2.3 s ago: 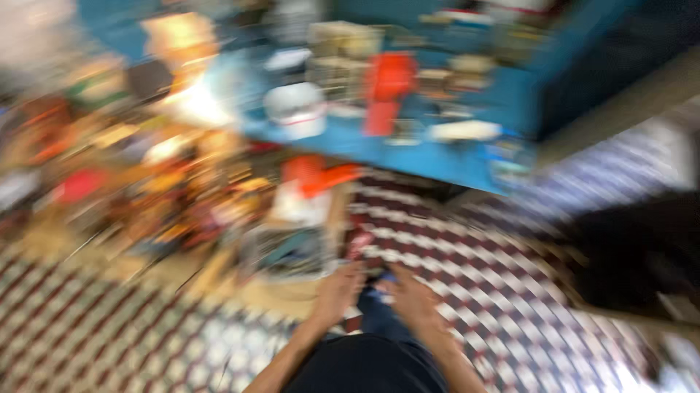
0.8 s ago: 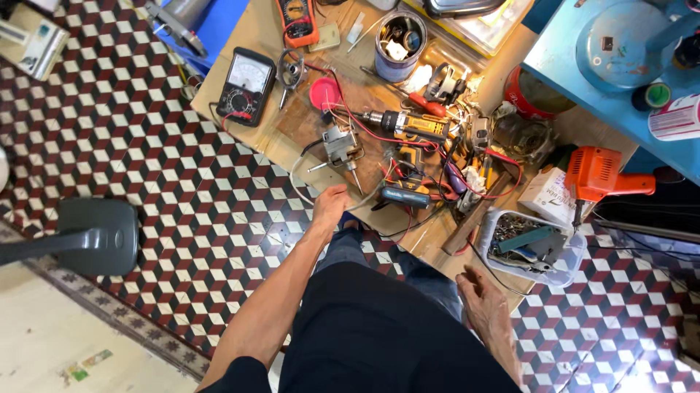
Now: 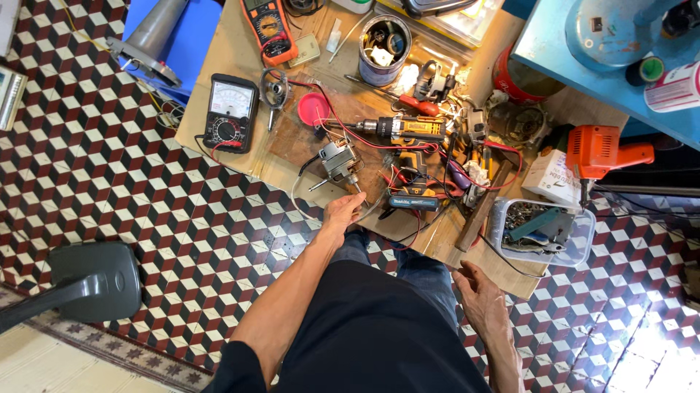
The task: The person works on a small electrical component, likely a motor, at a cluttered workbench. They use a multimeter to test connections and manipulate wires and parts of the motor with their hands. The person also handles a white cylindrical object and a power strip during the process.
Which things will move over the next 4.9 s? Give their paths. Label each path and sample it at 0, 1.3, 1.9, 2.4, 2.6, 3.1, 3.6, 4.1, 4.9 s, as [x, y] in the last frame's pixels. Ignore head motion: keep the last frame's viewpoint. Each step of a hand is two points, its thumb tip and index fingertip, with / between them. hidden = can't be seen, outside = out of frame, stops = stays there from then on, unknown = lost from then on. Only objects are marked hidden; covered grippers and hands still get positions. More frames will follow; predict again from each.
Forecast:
small metal electric motor with wires: [338, 160] [337, 160] [335, 158] [336, 160] [337, 160] [351, 146] stops
left hand: [363, 195]/[362, 201] [365, 193]/[363, 198] [365, 193]/[362, 196] [366, 192]/[364, 197] [362, 194]/[362, 199] [340, 198]/[332, 196] [348, 198]/[335, 188] stops
right hand: [456, 272]/[463, 260] [446, 276]/[453, 264] [445, 273]/[453, 264] [444, 270]/[452, 262] [441, 268]/[451, 258] [431, 259]/[440, 247] stops

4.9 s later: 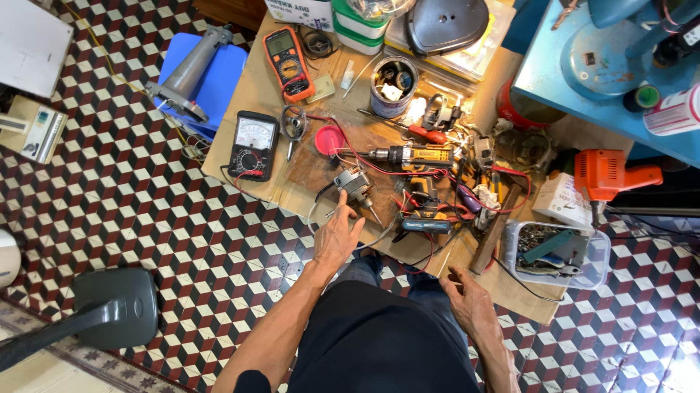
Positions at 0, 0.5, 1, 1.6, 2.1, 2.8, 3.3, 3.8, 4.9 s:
left hand: [363, 222]/[351, 216] [505, 251]/[504, 236] outside outside outside outside outside outside outside
right hand: [444, 280]/[451, 268] [520, 321]/[527, 308] outside outside outside outside outside outside outside

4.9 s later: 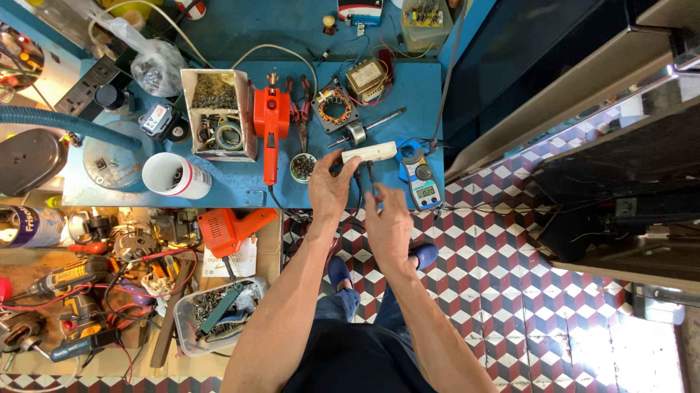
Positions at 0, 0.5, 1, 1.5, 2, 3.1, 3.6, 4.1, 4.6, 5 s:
black plug with cord: [357, 171] [357, 175] [360, 227] [339, 231] [296, 232] hidden hidden hidden hidden hidden
black plug on thin test cord: hidden hidden hidden hidden hidden [347, 205] [364, 178] [362, 173] stops
left hand: [358, 158]/[341, 149] [357, 158]/[342, 151] [346, 176]/[332, 162] [348, 260]/[354, 259] [310, 258]/[295, 247] [349, 234]/[345, 223] [352, 169]/[352, 155] [353, 163]/[353, 151] [353, 166]/[354, 152] [357, 161]/[354, 149]
right hand: [367, 196]/[376, 186] [362, 194]/[363, 195] [354, 246]/[357, 241] [379, 241]/[380, 240] [437, 224]/[434, 220] [341, 213]/[343, 214] [362, 186]/[368, 192] [358, 181]/[365, 186] [356, 182]/[362, 182] [353, 186]/[366, 177]

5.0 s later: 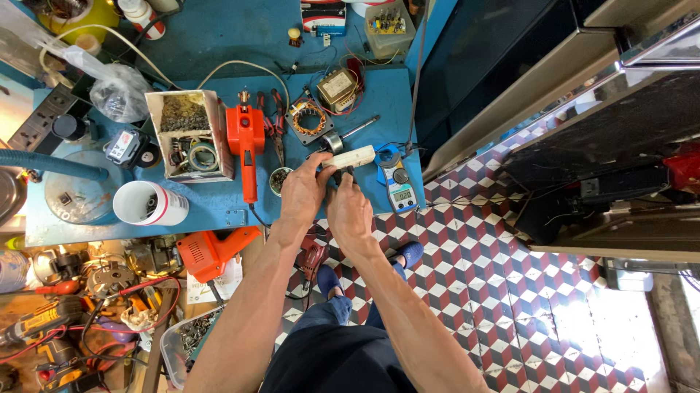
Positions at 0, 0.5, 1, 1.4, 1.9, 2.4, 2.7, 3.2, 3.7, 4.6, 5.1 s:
white power strip: [349, 158] [350, 157] [349, 156] [349, 155] [349, 156] [348, 156] [347, 156] [348, 156] [346, 157] [336, 162] [326, 162]
black plug on thin test cord: [338, 177] [340, 175] [340, 174] [340, 174] [340, 174] [339, 175] [338, 175] [339, 175] [338, 183] [313, 296] hidden
left hand: [332, 167]/[328, 155] [333, 165]/[329, 153] [333, 166]/[329, 154] [334, 166]/[329, 154] [333, 166]/[328, 154] [333, 167]/[328, 154] [333, 167]/[327, 154] [332, 168]/[327, 156] [330, 168]/[324, 156] [320, 171]/[315, 162] [316, 286]/[317, 277]
right hand: [331, 191]/[343, 182] [344, 201]/[348, 180] [342, 201]/[347, 179] [343, 201]/[348, 180] [343, 201]/[348, 178] [342, 202]/[347, 181] [342, 201]/[347, 180] [342, 203]/[347, 180] [342, 197]/[344, 193] [321, 299]/[318, 286] [402, 224]/[407, 212]

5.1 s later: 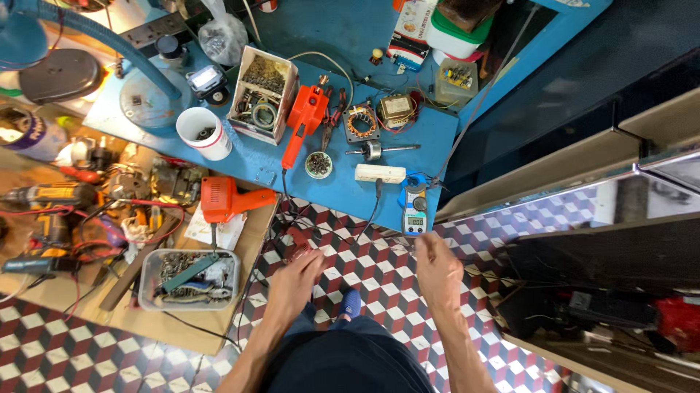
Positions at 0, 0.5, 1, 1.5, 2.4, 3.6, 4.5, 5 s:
blue clamp meter: [416, 205] [402, 199] [415, 200] [413, 204] [416, 201] hidden hidden hidden
left hand: [317, 260]/[319, 254] [261, 357]/[265, 355] [437, 240]/[397, 207] [418, 229]/[396, 198] [422, 231]/[395, 196] outside outside outside
right hand: [417, 241]/[423, 234] [407, 203]/[416, 196] [419, 196]/[424, 194] [428, 198]/[421, 195] [431, 200]/[408, 190] outside/[120, 373] outside outside

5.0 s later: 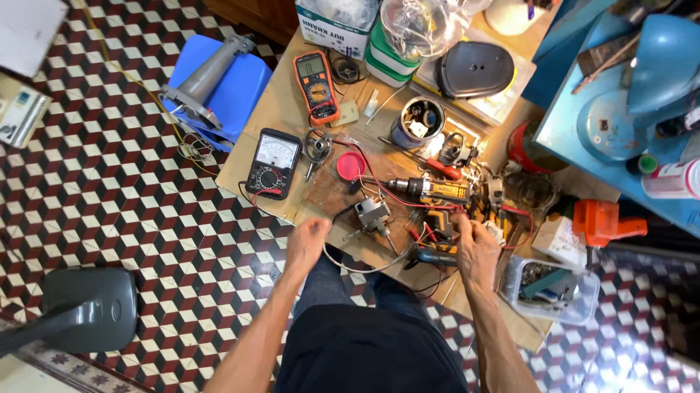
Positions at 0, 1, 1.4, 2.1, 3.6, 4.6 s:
small metal electric motor with wires: [372, 213] [372, 213] [373, 218] [365, 208] [369, 207] [447, 205]
left hand: [326, 219]/[322, 222] [346, 196]/[346, 200] [359, 184]/[354, 174] [358, 173]/[355, 177] [360, 185]/[352, 194] [624, 102]/[618, 110]
right hand: [462, 218]/[453, 222] [498, 235]/[497, 234] [401, 183]/[402, 176] [386, 178]/[394, 167] [370, 182]/[372, 182] [522, 222]/[526, 215]

